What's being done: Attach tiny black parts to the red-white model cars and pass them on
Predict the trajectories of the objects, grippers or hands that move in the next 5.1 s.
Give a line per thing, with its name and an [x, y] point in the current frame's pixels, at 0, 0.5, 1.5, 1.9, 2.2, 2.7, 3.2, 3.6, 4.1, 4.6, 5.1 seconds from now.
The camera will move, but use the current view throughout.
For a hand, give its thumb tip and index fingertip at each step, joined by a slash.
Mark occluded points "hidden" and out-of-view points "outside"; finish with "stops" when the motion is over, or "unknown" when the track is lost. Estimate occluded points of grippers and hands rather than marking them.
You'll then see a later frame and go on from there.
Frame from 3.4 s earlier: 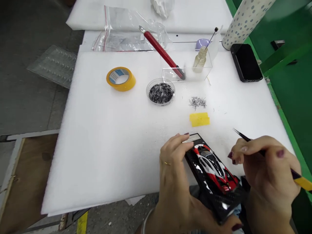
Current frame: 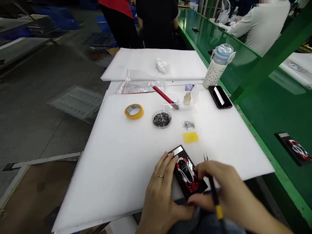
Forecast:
black tweezers with yellow band: [214, 194] [203, 96] [221, 149] [241, 112] [211, 91] [229, 105] [198, 106] [202, 111] [197, 113] [206, 131] [212, 139]
red-white model car on black base: [186, 172] [181, 171] [179, 167] [180, 168] [180, 167] [180, 163] [179, 161] [177, 159] [176, 158] [177, 161] [180, 165]
glue applicator needle with dark knob: [191, 90] [190, 89] [200, 149] [205, 101] [194, 85] [185, 89] stops
left hand: [183, 195]/[177, 157] [190, 207]/[176, 156] [194, 206]/[178, 157] [194, 211]/[177, 158] [194, 213]/[178, 158] [193, 211]/[177, 158] [193, 212]/[177, 159] [191, 213]/[177, 158] [182, 201]/[177, 159] [195, 216]/[175, 153] [194, 211]/[178, 154]
right hand: [194, 177]/[200, 176] [191, 85]/[194, 90] [199, 137]/[204, 147] [218, 82]/[220, 94] [196, 79]/[199, 85] [207, 93]/[207, 96] [182, 122]/[190, 120] [186, 120]/[191, 121] [184, 121]/[188, 125] [188, 138]/[191, 141] [195, 144]/[196, 147]

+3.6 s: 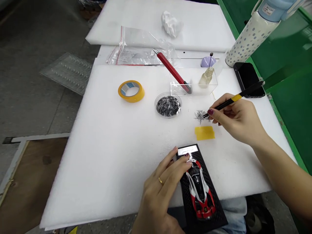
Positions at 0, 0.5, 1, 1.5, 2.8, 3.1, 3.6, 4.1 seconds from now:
black tweezers with yellow band: [232, 100] [223, 102] [249, 139] [254, 151] [266, 152] [257, 175] [250, 178] [247, 178]
left hand: outside/[190, 165] outside/[189, 165] outside/[188, 158] outside/[190, 159] outside/[186, 157] [193, 182]/[183, 156] [193, 185]/[184, 155] [192, 186]/[184, 155]
right hand: [204, 111]/[210, 113] [200, 112]/[206, 118] [213, 143]/[216, 148] [220, 153]/[221, 157] [240, 145]/[243, 151] [235, 167]/[235, 174] [227, 173]/[230, 177] [227, 171]/[228, 176]

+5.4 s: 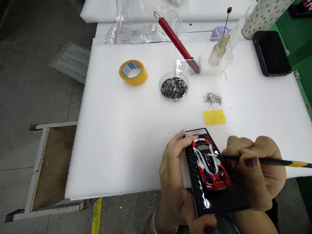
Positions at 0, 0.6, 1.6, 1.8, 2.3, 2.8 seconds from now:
black tweezers with yellow band: [271, 161] [271, 162] outside [281, 201] [246, 199] [262, 201]
red-white model car on black base: [212, 169] [212, 169] [204, 159] [204, 160] [205, 162] [207, 163]
left hand: [201, 165]/[193, 140] [200, 165]/[192, 140] [214, 196]/[204, 155] [216, 200]/[201, 153] [213, 195]/[201, 156] [218, 209]/[201, 157]
right hand: [245, 155]/[245, 159] [243, 155]/[245, 160] [286, 170]/[280, 168] [261, 184]/[248, 177] [224, 178]/[211, 176] [226, 190]/[229, 186]

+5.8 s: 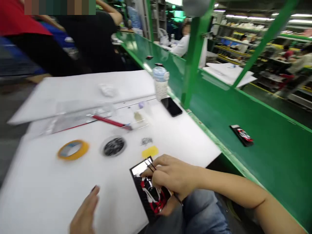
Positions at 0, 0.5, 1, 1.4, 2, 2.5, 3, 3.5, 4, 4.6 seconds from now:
black tweezers with yellow band: [163, 179] [143, 111] [165, 159] [168, 165] [150, 109] [154, 115] [152, 122] [153, 124] [166, 142] [166, 157]
red-white model car on black base: [152, 190] [156, 191] [158, 190] [158, 190] [156, 193] [156, 195] [156, 199] [155, 200] [155, 196] [151, 194]
glue applicator needle with dark knob: hidden [134, 108] [156, 168] [159, 168] [136, 106] [132, 111] stops
right hand: [157, 219]/[160, 190] [133, 109]/[137, 111] [152, 150]/[160, 158] [153, 159]/[161, 168] [134, 100]/[142, 109] [153, 104]/[142, 103] [141, 137]/[150, 134] [145, 140]/[149, 134] [151, 150]/[159, 149] [149, 168]/[158, 166]

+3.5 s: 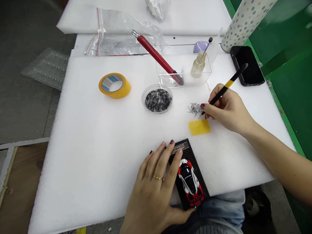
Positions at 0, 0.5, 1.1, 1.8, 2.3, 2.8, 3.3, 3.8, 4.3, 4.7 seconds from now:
black tweezers with yellow band: [225, 88] [262, 137] [255, 165] [249, 142] [272, 159] [248, 184] [242, 180] stops
red-white model car on black base: [189, 178] [189, 177] [193, 186] [189, 175] [190, 188] [192, 185] stops
left hand: [192, 197]/[181, 151] [195, 204]/[181, 151] outside/[197, 150] [186, 202]/[186, 153] outside/[178, 158] [185, 196]/[179, 148] [185, 195]/[178, 151] [182, 181]/[179, 150] [182, 177]/[179, 150] [180, 176]/[179, 150]
right hand: [197, 109]/[210, 103] [219, 133]/[232, 138] [211, 160]/[230, 167] [211, 130]/[222, 137] [226, 142]/[242, 150] [207, 177]/[228, 187] [208, 176]/[228, 187] [207, 176]/[224, 188] [207, 176]/[228, 188] [206, 176]/[228, 188]

